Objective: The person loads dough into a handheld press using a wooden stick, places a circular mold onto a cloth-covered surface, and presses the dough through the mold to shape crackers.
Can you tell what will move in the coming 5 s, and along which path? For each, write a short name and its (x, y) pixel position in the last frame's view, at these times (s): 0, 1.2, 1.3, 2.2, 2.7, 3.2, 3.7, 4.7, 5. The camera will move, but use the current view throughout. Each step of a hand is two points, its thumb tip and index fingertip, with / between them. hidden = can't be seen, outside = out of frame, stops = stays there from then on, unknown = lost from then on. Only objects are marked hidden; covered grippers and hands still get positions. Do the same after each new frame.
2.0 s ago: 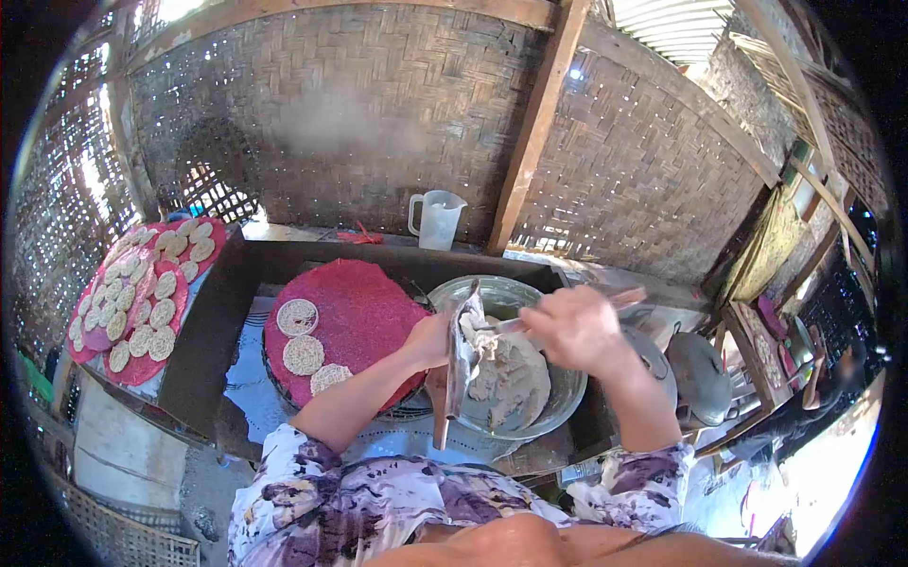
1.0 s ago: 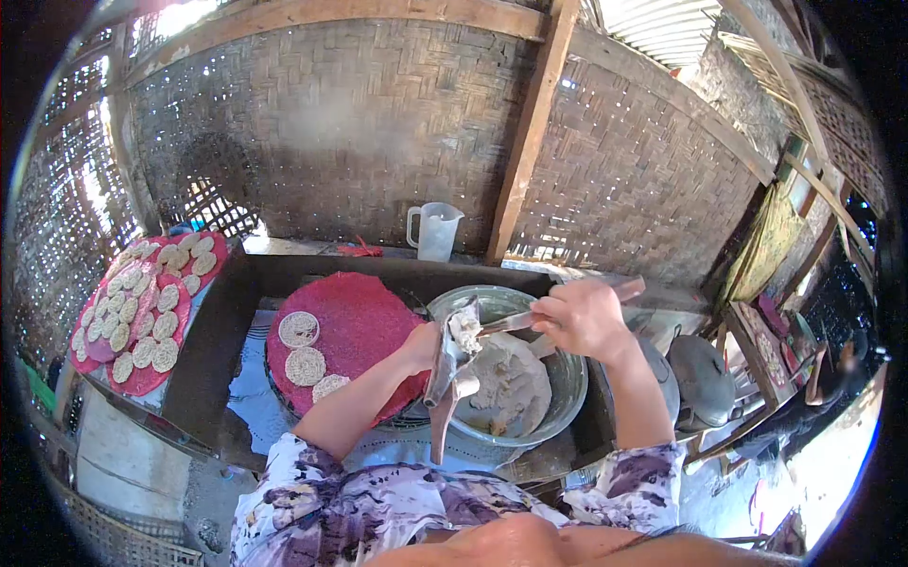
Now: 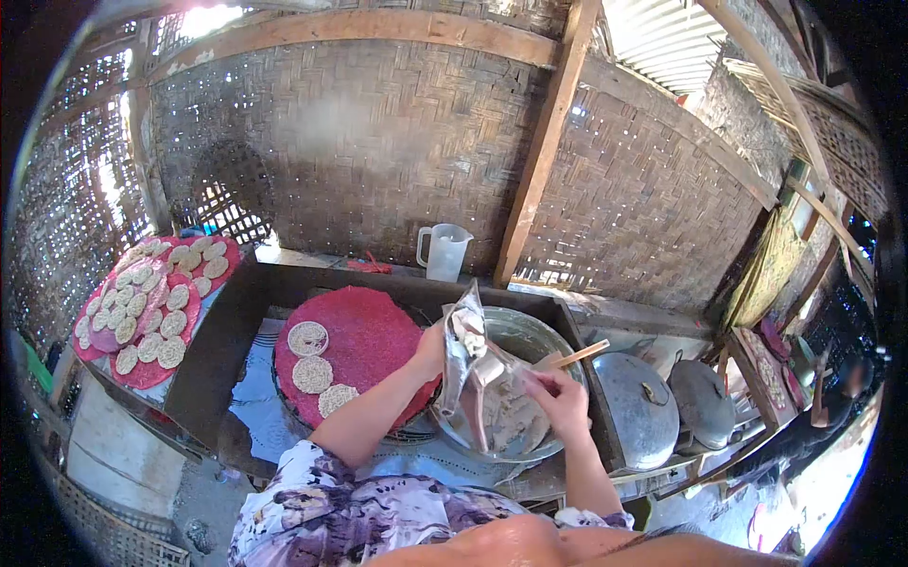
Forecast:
dough press body with metal barrel: (463, 340) (469, 344) (456, 332) (418, 319) (407, 324) (334, 315) (268, 375) (267, 339) (273, 323)
wooden press plunger with white piston: (477, 390) (482, 394) (473, 389) (432, 413) (474, 357) (413, 360) (354, 364) (267, 322) (269, 297)
wooden-handled dough scraper: (522, 373) (539, 368) (531, 380) (502, 395) (520, 415) (519, 443) hidden hidden hidden
left hand: (453, 319)/(471, 319) (468, 324)/(478, 320) (458, 327)/(464, 320) (415, 339)/(425, 341) (451, 311)/(442, 289) (368, 319)/(367, 287) (290, 399)/(286, 342) (289, 364)/(280, 323) (293, 337)/(287, 312)
right hand: (531, 383)/(536, 374) (538, 371)/(548, 366) (531, 390)/(540, 383) (506, 405)/(509, 394) (529, 430)/(528, 426) (521, 412)/(523, 397) (392, 369)/(342, 359) (287, 379)/(263, 330) (275, 339)/(281, 290)

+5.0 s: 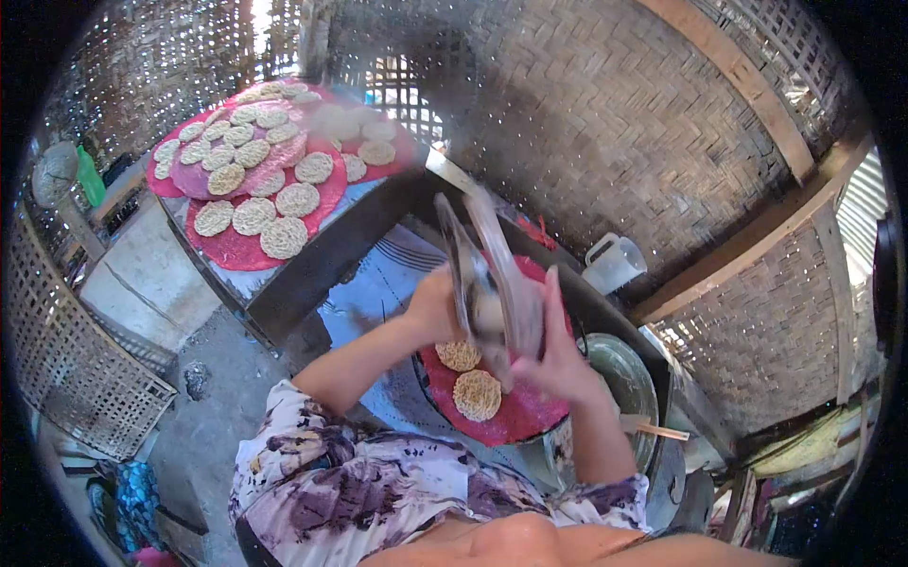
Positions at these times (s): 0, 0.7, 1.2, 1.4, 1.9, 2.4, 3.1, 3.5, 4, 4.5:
dough press body with metal barrel: (465, 291) (499, 275) (494, 282) (483, 289) (487, 294) (428, 264) (378, 319) (376, 335) (424, 370) (560, 403)
wooden press plunger with white piston: (514, 291) (533, 264) (519, 270) (509, 277) (509, 281) (452, 258) (359, 299) (352, 316) (398, 348) (597, 404)
white ring mold: (468, 299) (468, 299) (468, 299) (468, 299) (468, 299) (468, 299) (488, 292) (535, 388) (529, 400) (533, 409)
left hand: (489, 325)/(488, 286) (455, 159)/(487, 181) (442, 178)/(465, 201) (432, 182)/(457, 204) (437, 181)/(461, 203) (446, 265)/(448, 253) (357, 288)/(384, 285) (372, 306)/(390, 303) (420, 349)/(430, 339) (582, 302)/(607, 308)
right hand: (508, 357)/(527, 284) (559, 293)/(531, 315) (541, 301)/(526, 323) (530, 313)/(517, 333) (526, 319)/(518, 331) (504, 289)/(499, 289) (516, 299)/(518, 302) (562, 392)/(564, 394) (559, 398)/(562, 397) (611, 424)/(560, 438)

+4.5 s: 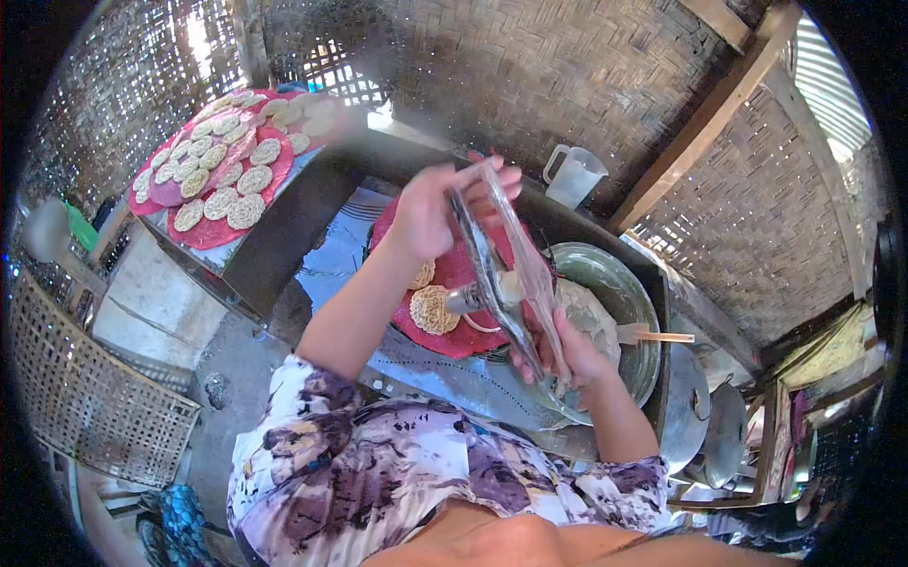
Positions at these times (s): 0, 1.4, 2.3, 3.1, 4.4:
dough press body with metal barrel: (487, 281) (507, 283) (505, 295) (375, 265) (387, 267)
wooden press plunger with white piston: (529, 276) (527, 273) (522, 289) (350, 253) (360, 253)
left hand: (462, 164)/(504, 172) (440, 178)/(473, 188) (439, 191)/(470, 203) (380, 250)/(374, 239) (384, 246)/(380, 244)
right hand: (561, 303)/(513, 330) (554, 289)/(556, 321) (548, 313)/(551, 341) (519, 312)/(523, 317) (510, 310)/(520, 315)

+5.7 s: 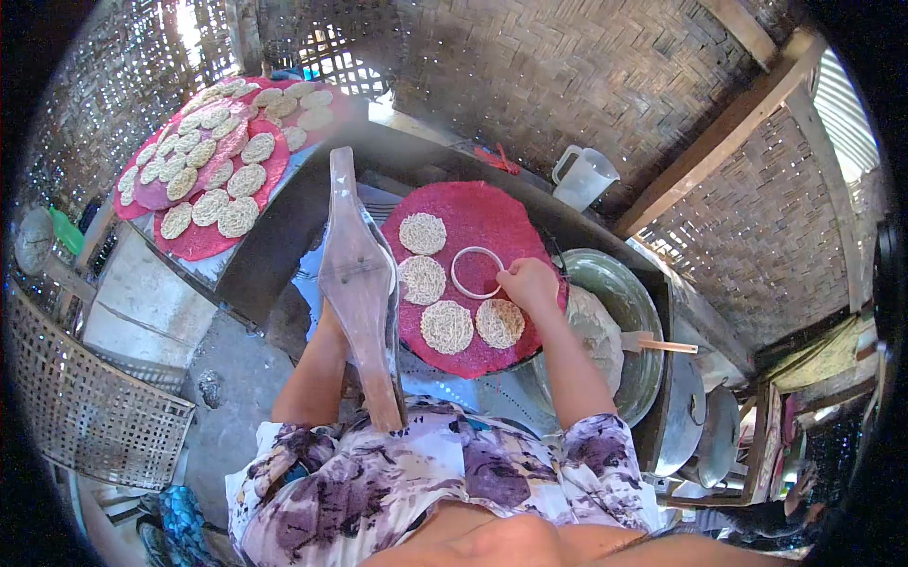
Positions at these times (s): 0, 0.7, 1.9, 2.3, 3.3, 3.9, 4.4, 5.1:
dough press body with metal barrel: (389, 281) (415, 290) (606, 311) (591, 308) (538, 292) (600, 350) (587, 334) (595, 321)
wooden press plunger with white piston: (356, 274) (405, 275) (671, 342) (640, 355) (580, 350) (555, 381) (539, 379) (582, 374)
wooden-handled dough scraper: hidden hidden hidden (602, 394) (619, 398) (687, 369) (700, 394) (625, 349)
left hand: (377, 276)/(379, 265) (426, 287)/(421, 270) (639, 323)/(644, 298) (612, 341)/(611, 296) (571, 331)/(561, 298) (609, 359)/(618, 332) (597, 340)/(598, 318) (599, 308)/(611, 301)
right hand: (500, 277)/(510, 276) (515, 253)/(525, 247) (662, 384)/(676, 360) (611, 410)/(606, 401) (638, 406)/(632, 400) (707, 379)/(695, 369) (659, 378)/(659, 364) (632, 373)/(637, 366)

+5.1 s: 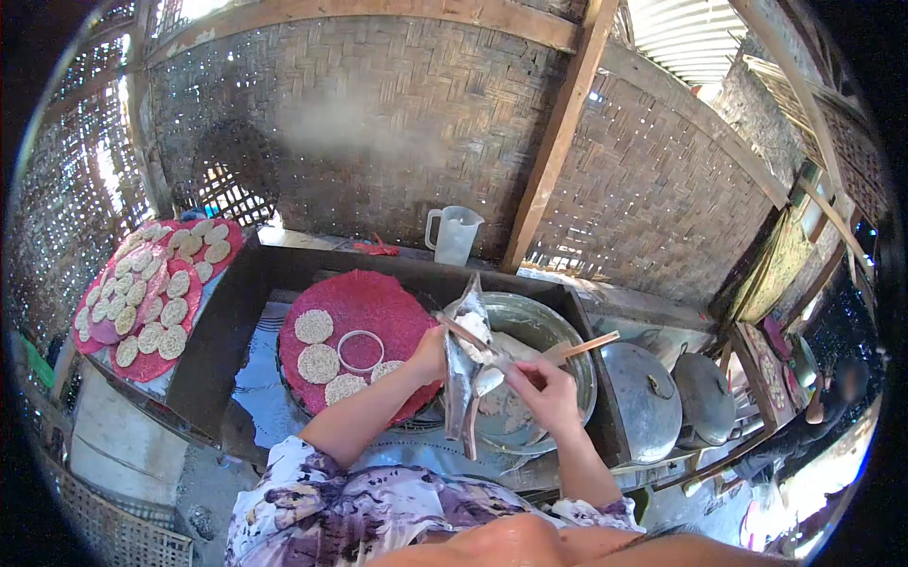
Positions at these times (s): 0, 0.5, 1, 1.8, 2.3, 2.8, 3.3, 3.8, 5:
dough press body with metal barrel: (465, 347) (449, 326) (454, 321) (372, 291) (338, 334) (338, 338) (337, 318) (356, 323) (361, 323)
wooden press plunger with white piston: (474, 397) (460, 384) (465, 385) (443, 368) (421, 325) (340, 315) (373, 303) (383, 297) (373, 307)
wooden-handled dough scraper: (497, 359) (517, 376) (522, 382) hidden hidden hidden (474, 403) stops
left hand: (463, 334)/(475, 324) (444, 312)/(462, 308) (451, 308)/(468, 307) (413, 318)/(410, 299) (355, 361)/(365, 331) (353, 367)/(349, 341) (348, 354)/(346, 305) (295, 242)/(324, 242) (296, 256)/(315, 272)
right hand: (511, 376)/(519, 369) (516, 376)/(527, 364) (522, 384)/(530, 375) (504, 379)/(461, 376) (417, 331)/(432, 274) (341, 377)/(340, 308) (390, 340)/(379, 350) (411, 300)/(396, 346) (401, 323)/(413, 345)

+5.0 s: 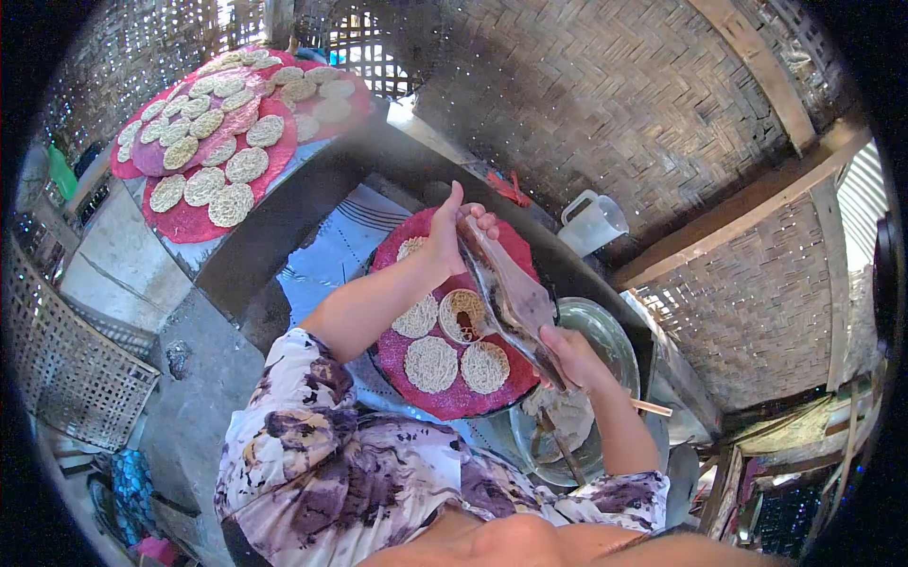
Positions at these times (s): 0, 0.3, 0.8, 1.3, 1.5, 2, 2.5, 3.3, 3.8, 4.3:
dough press body with metal barrel: (497, 305) (479, 303) (499, 304) (395, 262) (344, 276) (340, 271) (340, 274) (338, 283) (356, 305) (480, 363)
wooden press plunger with white piston: (521, 295) (502, 297) (525, 293) (393, 243) (321, 248) (310, 249) (308, 250) (311, 262) (340, 284) (510, 355)
white ring mold: (464, 316) (464, 316) (464, 316) (464, 316) (466, 316) (495, 308) (529, 343) (451, 366) stops
left hand: (453, 180)/(471, 214) (430, 174)/(454, 211) (436, 170)/(487, 198) (411, 264)/(406, 240) (357, 268)/(350, 242) (341, 255)/(345, 241) (327, 237)/(346, 240) (335, 249)/(358, 251) (369, 285)/(368, 274) (448, 194)/(508, 212)
right hand: (542, 330)/(534, 351) (522, 329)/(513, 353) (556, 329)/(541, 329) (499, 306)/(503, 307) (495, 320)/(500, 325) (520, 315)/(525, 317) (550, 350)/(552, 351) (545, 368)/(535, 366) (477, 443)/(467, 438) (548, 382)/(508, 411)

